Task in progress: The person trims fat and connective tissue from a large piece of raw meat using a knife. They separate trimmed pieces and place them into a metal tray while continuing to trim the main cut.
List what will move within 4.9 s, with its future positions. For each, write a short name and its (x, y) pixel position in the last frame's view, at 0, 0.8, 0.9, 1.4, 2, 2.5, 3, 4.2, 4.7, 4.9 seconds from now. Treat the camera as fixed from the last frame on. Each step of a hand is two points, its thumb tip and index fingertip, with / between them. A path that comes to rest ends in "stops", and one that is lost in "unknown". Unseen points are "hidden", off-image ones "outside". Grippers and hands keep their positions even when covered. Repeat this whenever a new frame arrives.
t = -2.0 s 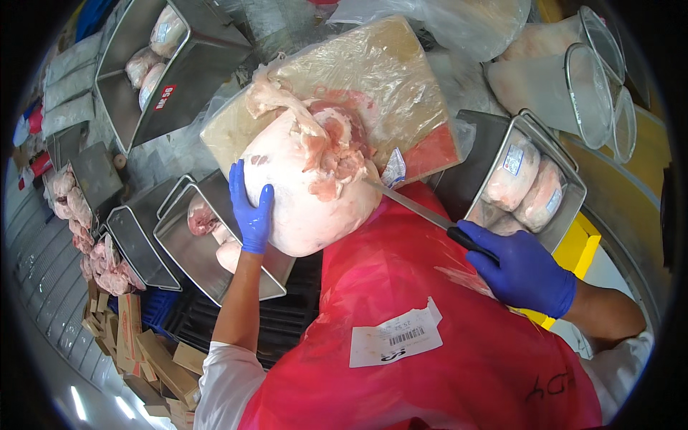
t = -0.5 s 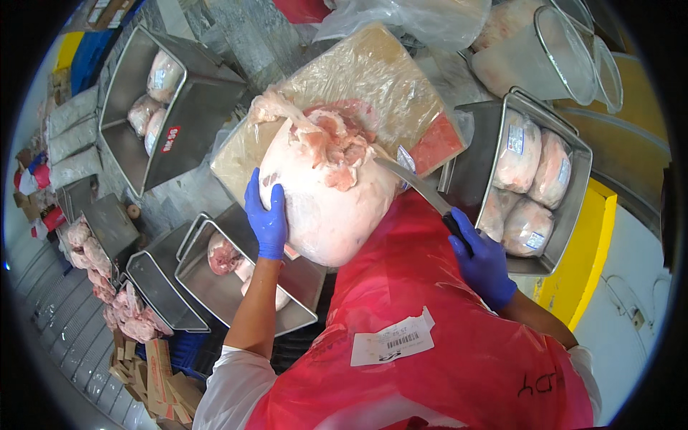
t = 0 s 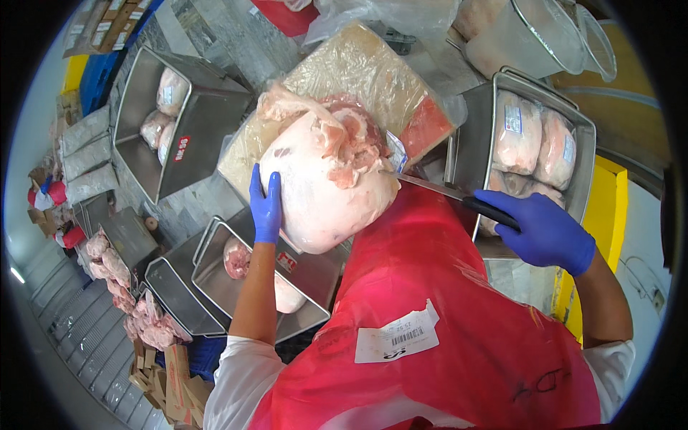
long knife with black handle: (454, 195) (447, 145) (445, 145) (427, 168) (415, 188) (404, 226) (406, 207) (431, 172) (449, 207) (443, 212)
large cut of raw meat: (326, 176) (333, 176) (333, 175) (312, 171) (307, 136) (298, 153) (300, 162) (312, 164) (316, 170) (319, 170)
left hand: (275, 176)/(257, 167) (289, 185)/(263, 178) (291, 185)/(264, 178) (264, 194)/(251, 196) (285, 146)/(246, 123) (271, 102)/(262, 96) (261, 122)/(254, 123) (279, 147)/(247, 148) (272, 152)/(248, 156) (277, 157)/(249, 160)
right hand: (498, 228)/(480, 196) (504, 150)/(489, 140) (497, 146)/(481, 136) (462, 202)/(455, 173) (441, 222)/(440, 196) (409, 258)/(417, 261) (418, 238)/(424, 230) (447, 185)/(461, 177) (489, 244)/(479, 218) (482, 241)/(469, 216)

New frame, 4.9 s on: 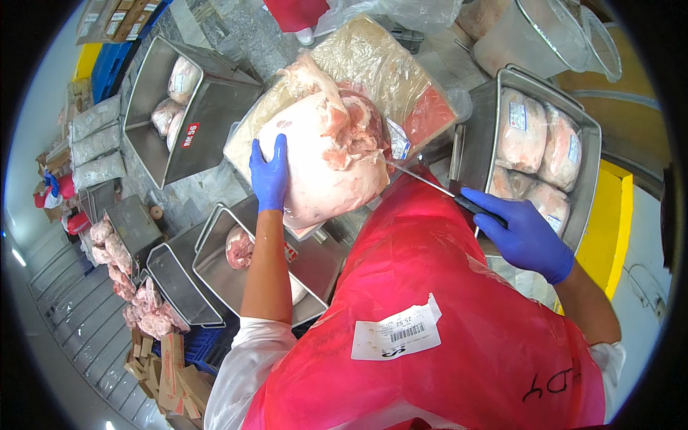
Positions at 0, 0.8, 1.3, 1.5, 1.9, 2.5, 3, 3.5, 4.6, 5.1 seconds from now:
long knife with black handle: (443, 190) (409, 156) (426, 159) (421, 160) (408, 174) (387, 167) (361, 165) (414, 176) (387, 184) (416, 173)
large cut of raw meat: (323, 154) (325, 155) (319, 152) (307, 145) (311, 140) (302, 141) (300, 142) (309, 149) (309, 150) (318, 151)
left hand: (282, 138)/(255, 142) (298, 154)/(260, 153) (280, 152)/(252, 161) (264, 148)/(248, 154) (275, 119)/(255, 104) (267, 107)/(246, 100) (261, 114)/(248, 112) (268, 122)/(249, 119) (267, 122)/(248, 122) (324, 95)/(307, 91)
right hand: (482, 220)/(469, 195) (439, 168)/(443, 165) (461, 193)/(456, 165) (455, 184)/(455, 170) (434, 206)/(447, 207) (415, 183)/(416, 178) (380, 195)/(384, 196) (451, 202)/(458, 201) (395, 210)/(397, 213) (437, 213)/(444, 212)

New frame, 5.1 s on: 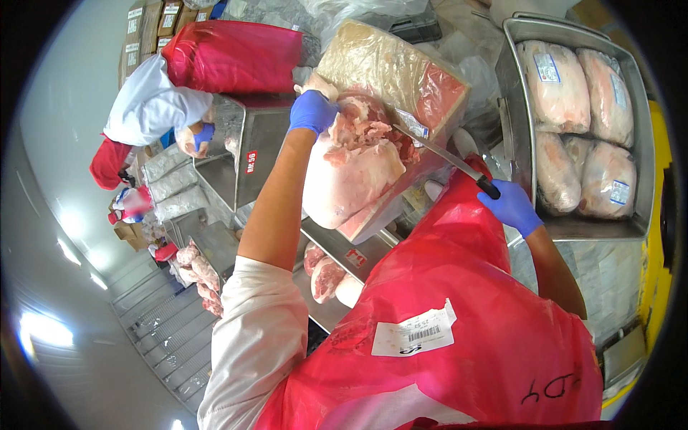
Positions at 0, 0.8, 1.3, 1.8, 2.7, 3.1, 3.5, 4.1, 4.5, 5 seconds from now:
long knife with black handle: (449, 158) (437, 170) (432, 167) (361, 158) (402, 118) (411, 135) (393, 140) (341, 138) (347, 117) (395, 86)
large cut of raw meat: (350, 157) (346, 153) (344, 151) (337, 151) (322, 164) (334, 170) (335, 167) (324, 167) stops
left hand: (339, 105)/(326, 106) (328, 134)/(324, 138) (343, 134)/(337, 147) (362, 138)/(357, 143) (331, 143)/(337, 147) (288, 170)/(281, 172) (302, 176)/(286, 184) (305, 175)/(285, 181) (305, 175)/(282, 176) (298, 179)/(280, 181)
right hand: (480, 196)/(489, 195) (479, 201)/(476, 177) (473, 201)/(459, 172) (390, 191)/(385, 176) (434, 93)/(427, 93) (466, 137)/(442, 118) (444, 144)/(407, 126) (374, 142)/(352, 123) (362, 99)/(357, 95) (418, 64)/(398, 67)

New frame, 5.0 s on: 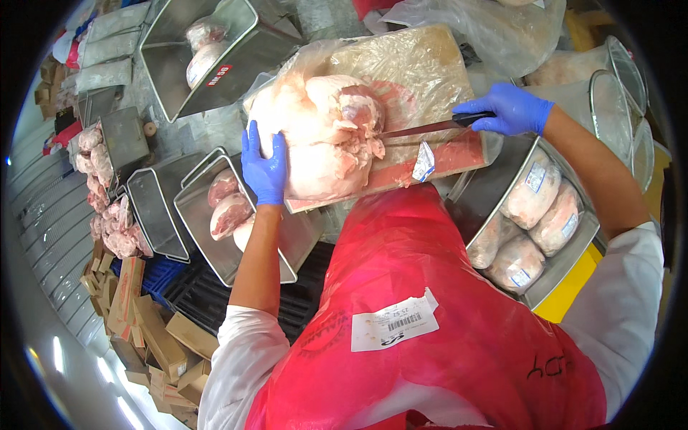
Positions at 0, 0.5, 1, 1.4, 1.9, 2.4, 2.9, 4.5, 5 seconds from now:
long knife with black handle: (441, 125) (442, 134) (418, 93) (431, 166) (422, 204) (414, 206) (391, 179) (398, 148) (400, 145)
left hand: (277, 135)/(252, 125) (287, 139)/(261, 130) (294, 131)/(266, 116) (296, 120)/(267, 105) (304, 108)/(272, 94) (308, 106)/(276, 91) (309, 114)/(277, 97) (299, 123)/(272, 100) (304, 120)/(277, 97)
right hand: (477, 130)/(457, 113) (468, 142)/(477, 128) (434, 90)/(435, 74) (457, 173)/(458, 161) (454, 242)/(445, 212) (446, 235)/(435, 206) (424, 201)/(407, 177) (427, 161)/(421, 146) (417, 148)/(429, 137)

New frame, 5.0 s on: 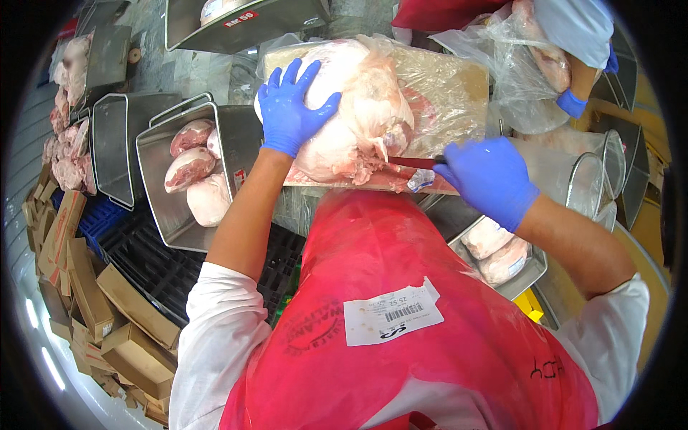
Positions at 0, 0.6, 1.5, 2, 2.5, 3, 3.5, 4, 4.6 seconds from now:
long knife with black handle: (428, 163) (404, 169) (433, 150) (417, 134) (433, 198) (443, 165) (437, 166) (412, 166) (426, 201)
left hand: (334, 99)/(317, 64) (314, 89)/(291, 60) (308, 92)/(289, 64) (305, 86)/(287, 60) (314, 86)/(290, 61) (338, 86)/(308, 57) (346, 88)/(313, 58) (323, 80)/(295, 51) (309, 79)/(288, 54)
right hand: (444, 173)/(455, 167) (428, 190)/(436, 184) (443, 153)/(456, 148) (428, 135)/(440, 127) (445, 211)/(450, 211) (430, 182)/(433, 175) (448, 181)/(456, 180) (421, 177)/(430, 175) (430, 218)/(444, 221)

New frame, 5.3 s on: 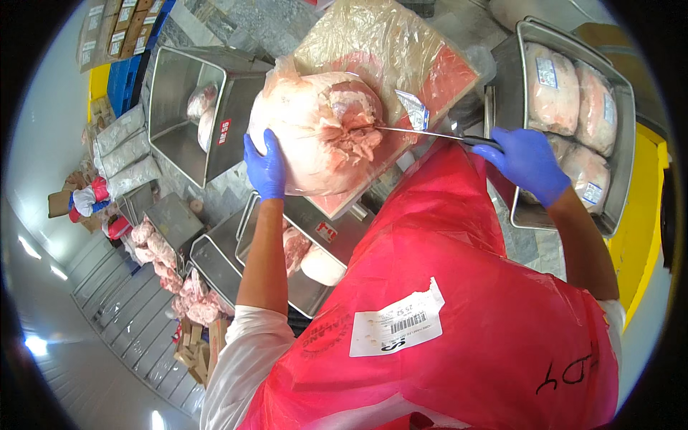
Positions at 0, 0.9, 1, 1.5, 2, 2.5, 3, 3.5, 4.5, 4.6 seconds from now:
long knife with black handle: (449, 137) (378, 133) (365, 136) (383, 127) (419, 77) (427, 82) (443, 126) (379, 134) (396, 94) (408, 92)
large cut of raw meat: (315, 131) (322, 136) (321, 137) (317, 135) (320, 123) (317, 127) (326, 120) (319, 124) (324, 122) (328, 120)
left hand: (268, 131)/(245, 136) (338, 130)/(322, 108) (340, 128)/(321, 106) (334, 125)/(304, 104) (312, 138)/(281, 115) (295, 149)/(266, 128) (320, 132)/(306, 109) (335, 119)/(314, 95) (313, 132)/(278, 109) (309, 133)/(276, 110)
right hand: (482, 152)/(496, 142) (413, 136)/(415, 130) (385, 134)/(395, 131) (399, 136)/(401, 127) (457, 70)/(434, 63) (467, 78)/(454, 74) (494, 157)/(473, 129) (417, 169)/(407, 149) (421, 95)/(416, 94) (433, 90)/(424, 91)

